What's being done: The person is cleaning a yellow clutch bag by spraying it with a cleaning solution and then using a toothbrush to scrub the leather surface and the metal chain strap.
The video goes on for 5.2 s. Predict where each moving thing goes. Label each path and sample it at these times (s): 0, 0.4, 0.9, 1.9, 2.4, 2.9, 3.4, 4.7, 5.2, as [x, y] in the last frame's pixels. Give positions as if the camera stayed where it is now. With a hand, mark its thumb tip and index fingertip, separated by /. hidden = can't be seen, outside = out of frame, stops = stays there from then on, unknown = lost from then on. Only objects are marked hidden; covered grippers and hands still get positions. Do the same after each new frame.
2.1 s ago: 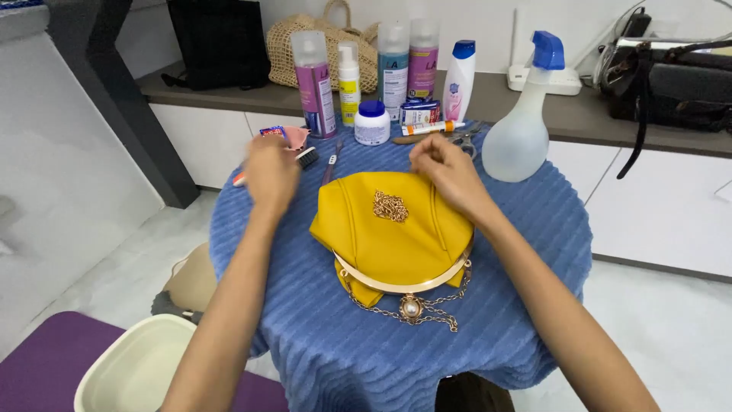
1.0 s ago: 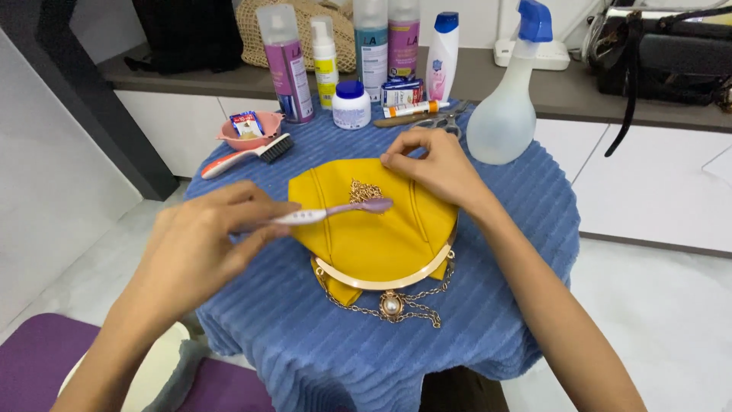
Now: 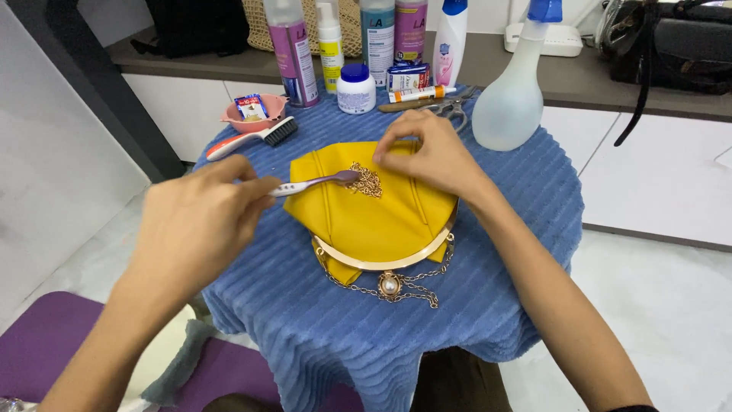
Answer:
purple and white toothbrush: [295, 188] [277, 179] [244, 164] [274, 194] [322, 157] [338, 157] [328, 164] [322, 165] [313, 171]
left hand: [267, 201]/[274, 184] [247, 192]/[254, 176] [220, 183]/[228, 170] [264, 225]/[261, 204] [312, 188]/[320, 154] [327, 186]/[335, 150] [321, 193]/[326, 158] [312, 190]/[317, 159] [307, 200]/[309, 166]
right hand: [376, 158]/[376, 157] [373, 171]/[373, 172] [348, 195]/[358, 190] [350, 144]/[351, 147] [360, 127]/[359, 132] [365, 120]/[364, 124] [370, 110]/[369, 107] [357, 124]/[351, 130] [373, 127]/[364, 116]

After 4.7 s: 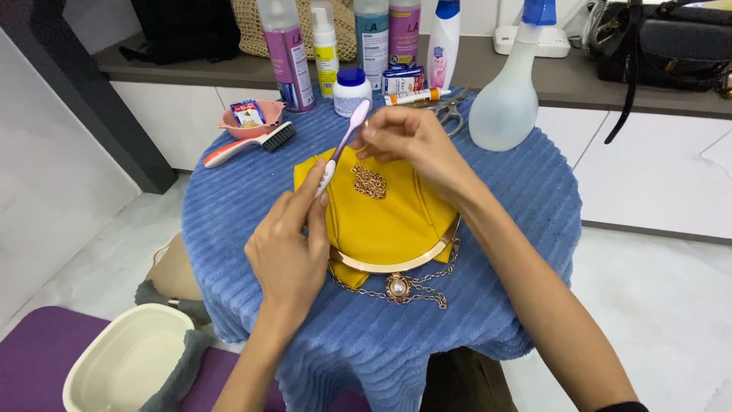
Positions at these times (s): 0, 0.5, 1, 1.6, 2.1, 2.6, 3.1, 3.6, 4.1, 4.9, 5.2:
purple and white toothbrush: [329, 171] [320, 176] [337, 196] [315, 169] [315, 170] [318, 183] [365, 104] [354, 78] [326, 139] [327, 170] [329, 172]
left hand: [317, 196]/[322, 165] [313, 206]/[315, 172] [330, 224]/[335, 187] [287, 179]/[303, 170] [276, 178]/[310, 156] [290, 189]/[313, 166] [385, 131]/[371, 144] [368, 96]/[371, 119] [310, 150]/[314, 135] [310, 178]/[316, 170] [312, 180]/[316, 172]
right hand: [361, 129]/[355, 135] [376, 131]/[367, 120] [378, 117]/[373, 118] [381, 120]/[376, 131] [377, 123]/[381, 136] [396, 96]/[400, 112] [378, 108]/[375, 119] [377, 112]/[357, 121] [397, 97]/[366, 110] [388, 114]/[374, 128] [389, 108]/[372, 121]

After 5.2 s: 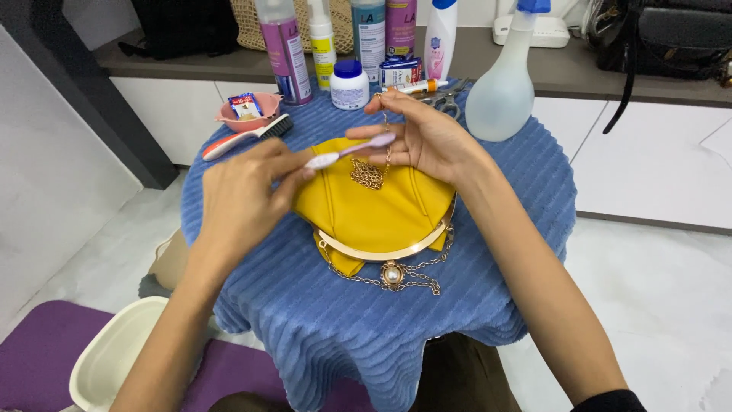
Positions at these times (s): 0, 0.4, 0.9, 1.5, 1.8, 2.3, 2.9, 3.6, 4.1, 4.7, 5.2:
purple and white toothbrush: [325, 160] [322, 153] [323, 138] [325, 159] [319, 166] [320, 170] [313, 133] [332, 97] [344, 49] [310, 149] [305, 131]
left hand: [307, 169]/[312, 160] [311, 165]/[316, 158] [314, 156]/[315, 146] [310, 171]/[313, 164] [305, 177]/[310, 169] [303, 182]/[307, 175] [298, 147]/[301, 137] [361, 116]/[352, 111] [353, 71]/[327, 96] [293, 153]/[298, 148] [288, 139]/[294, 130]
right hand: [383, 96]/[366, 110] [382, 97]/[366, 111] [409, 71]/[358, 100] [392, 86]/[374, 96] [388, 90]/[371, 99] [401, 76]/[386, 85] [364, 66]/[350, 77] [370, 78]/[341, 81] [354, 91]/[319, 107] [367, 89]/[327, 94] [364, 99]/[324, 111]

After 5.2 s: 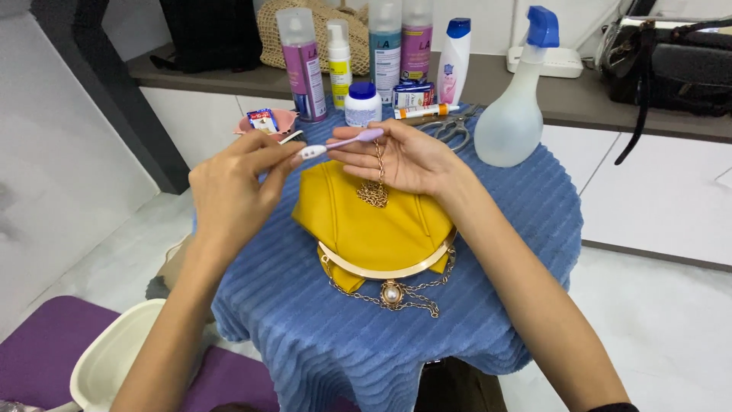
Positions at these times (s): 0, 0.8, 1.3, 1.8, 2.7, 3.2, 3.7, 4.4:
purple and white toothbrush: [313, 151] [319, 173] [320, 185] [328, 167] [320, 178] [358, 108] [327, 55] [316, 157]
left hand: [296, 158]/[303, 150] [302, 176]/[309, 172] [297, 187]/[306, 181] [314, 178]/[319, 172] [306, 185]/[311, 181] [360, 127]/[361, 140] [327, 81]/[321, 89] [306, 164]/[309, 154]
right hand: [372, 122]/[334, 132] [372, 126]/[335, 135] [371, 128]/[334, 139] [377, 117]/[339, 122] [376, 117]/[337, 122] [370, 124]/[335, 146] [365, 125]/[331, 140] [377, 119]/[343, 124]

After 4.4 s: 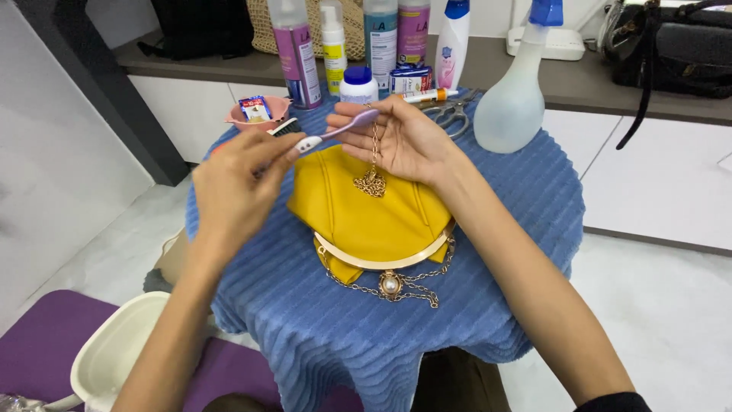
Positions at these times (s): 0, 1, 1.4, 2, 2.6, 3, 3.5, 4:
purple and white toothbrush: [310, 143] [314, 151] [307, 145] [316, 159] [325, 181] [327, 180] [316, 154] [323, 99]
left hand: [299, 151]/[302, 141] [297, 163]/[304, 155] [288, 161]/[296, 151] [296, 176]/[305, 168] [310, 188]/[320, 180] [310, 187]/[319, 182] [300, 164]/[307, 158] [335, 124]/[340, 111]
right hand: [374, 104]/[338, 109] [369, 111]/[329, 119] [368, 111]/[329, 119] [370, 112]/[334, 119] [372, 109]/[336, 113] [371, 112]/[336, 117] [369, 113]/[333, 120] [362, 119]/[330, 136]

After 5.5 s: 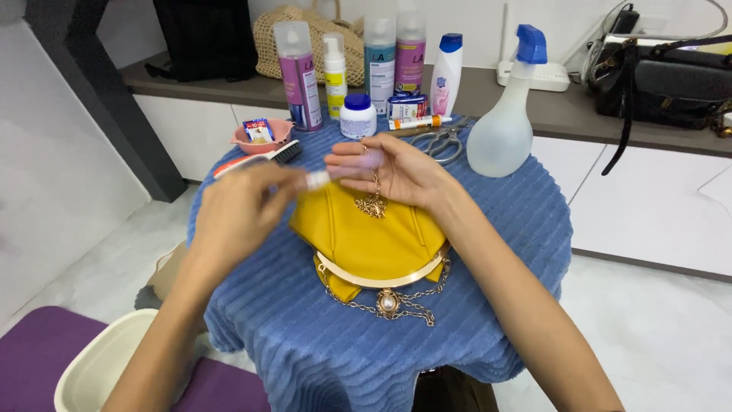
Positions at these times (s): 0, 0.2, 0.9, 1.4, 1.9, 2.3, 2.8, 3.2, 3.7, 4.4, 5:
purple and white toothbrush: [318, 179] [326, 198] [324, 204] [317, 171] [341, 125] [331, 121] [323, 195] [323, 189] [320, 176] [321, 179] [334, 133]
left hand: [296, 187]/[303, 182] [312, 200]/[323, 198] [306, 208]/[318, 204] [301, 180]/[311, 183] [343, 149]/[349, 147] [344, 140]/[338, 116] [307, 200]/[306, 200] [301, 197]/[298, 196] [299, 186]/[298, 185] [301, 189]/[299, 188] [349, 152]/[361, 140]

